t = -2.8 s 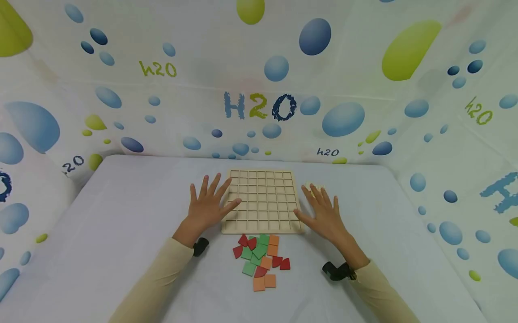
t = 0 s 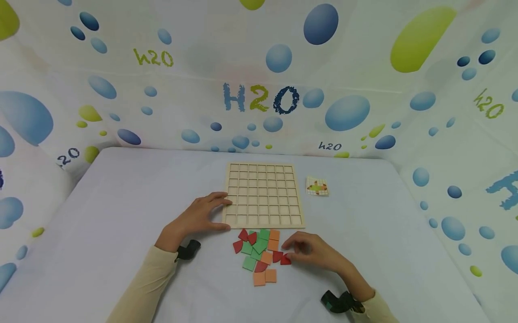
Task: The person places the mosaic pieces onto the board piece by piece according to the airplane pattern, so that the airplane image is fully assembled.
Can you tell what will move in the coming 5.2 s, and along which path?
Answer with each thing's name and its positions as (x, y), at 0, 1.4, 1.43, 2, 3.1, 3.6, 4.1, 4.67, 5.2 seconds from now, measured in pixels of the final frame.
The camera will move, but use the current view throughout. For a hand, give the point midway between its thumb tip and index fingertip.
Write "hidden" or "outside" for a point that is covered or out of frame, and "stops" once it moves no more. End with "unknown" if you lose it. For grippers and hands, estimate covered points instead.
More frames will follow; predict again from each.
red quarter-circle mosaic piece: (286, 259) (289, 261) (289, 261) (291, 253) (294, 232) (297, 221) (299, 212) (299, 207) (299, 204)
right hand: (280, 253) (284, 263) (284, 263) (285, 255) (289, 234) (292, 223) (295, 214) (295, 209) (293, 207)

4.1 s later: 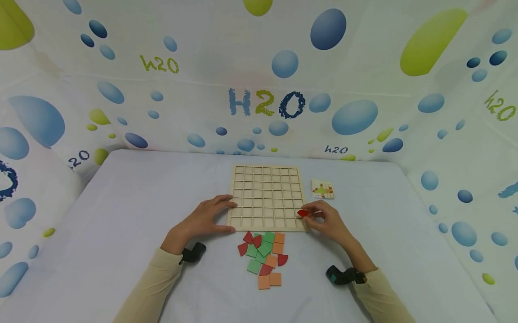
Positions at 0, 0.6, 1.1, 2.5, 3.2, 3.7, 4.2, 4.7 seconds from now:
right hand: (298, 215) (298, 210) (296, 207) (293, 208) stops

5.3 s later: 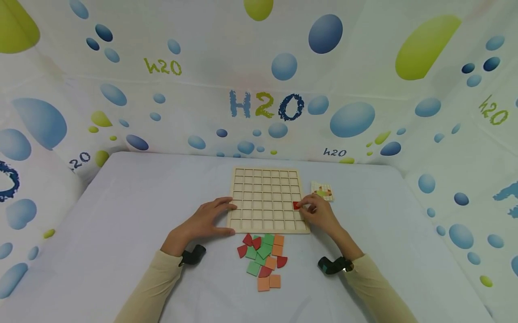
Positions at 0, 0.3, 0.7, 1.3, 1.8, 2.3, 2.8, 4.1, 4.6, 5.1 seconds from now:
orange square mosaic piece: (278, 240) (278, 240) (278, 240) (278, 240) (278, 240) (278, 240) (279, 242) (283, 239) (284, 236) (288, 227)
right hand: (293, 209) (292, 210) (288, 215) (281, 224) (275, 233) (273, 239) (273, 242) (276, 241) (277, 237) (282, 228)

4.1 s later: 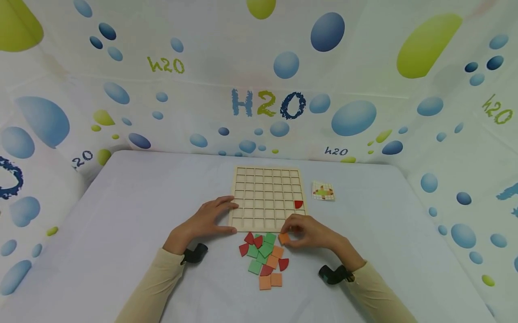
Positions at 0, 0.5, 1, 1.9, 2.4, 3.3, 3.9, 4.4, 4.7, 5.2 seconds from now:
orange square mosaic piece: (284, 238) (285, 235) (290, 225) (294, 214) (298, 207) (299, 199) stops
right hand: (278, 240) (279, 236) (283, 227) (288, 215) (291, 208) (293, 200) (292, 197) (292, 196) (292, 197) (289, 200)

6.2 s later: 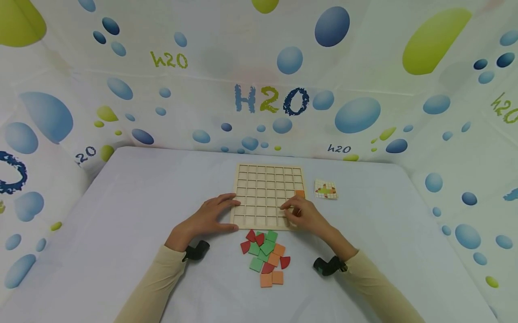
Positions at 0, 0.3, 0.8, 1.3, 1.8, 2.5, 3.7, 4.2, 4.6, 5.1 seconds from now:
red quarter-circle mosaic piece: (260, 240) (260, 240) (260, 240) (260, 240) (261, 238) (262, 239) (268, 234) (277, 225) (284, 217) (291, 208)
right hand: (277, 212) (273, 216) (265, 222) (256, 232) (251, 241) (253, 242) (259, 237) (267, 227) (275, 219) (283, 212)

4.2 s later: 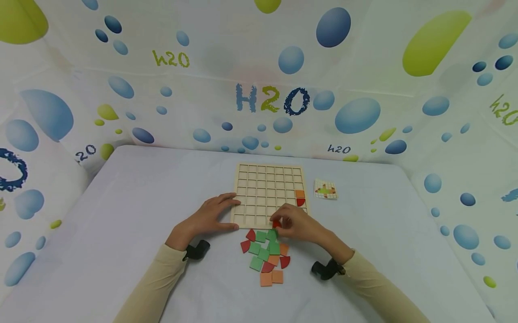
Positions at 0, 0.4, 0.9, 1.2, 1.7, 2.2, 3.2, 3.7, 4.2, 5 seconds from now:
red quarter-circle mosaic piece: (277, 224) (284, 216) (292, 208) (295, 204) (298, 197) (299, 192) (293, 185) (294, 185) stops
right hand: (267, 226) (275, 219) (283, 211) (286, 206) (290, 200) (292, 194) (289, 186) stops

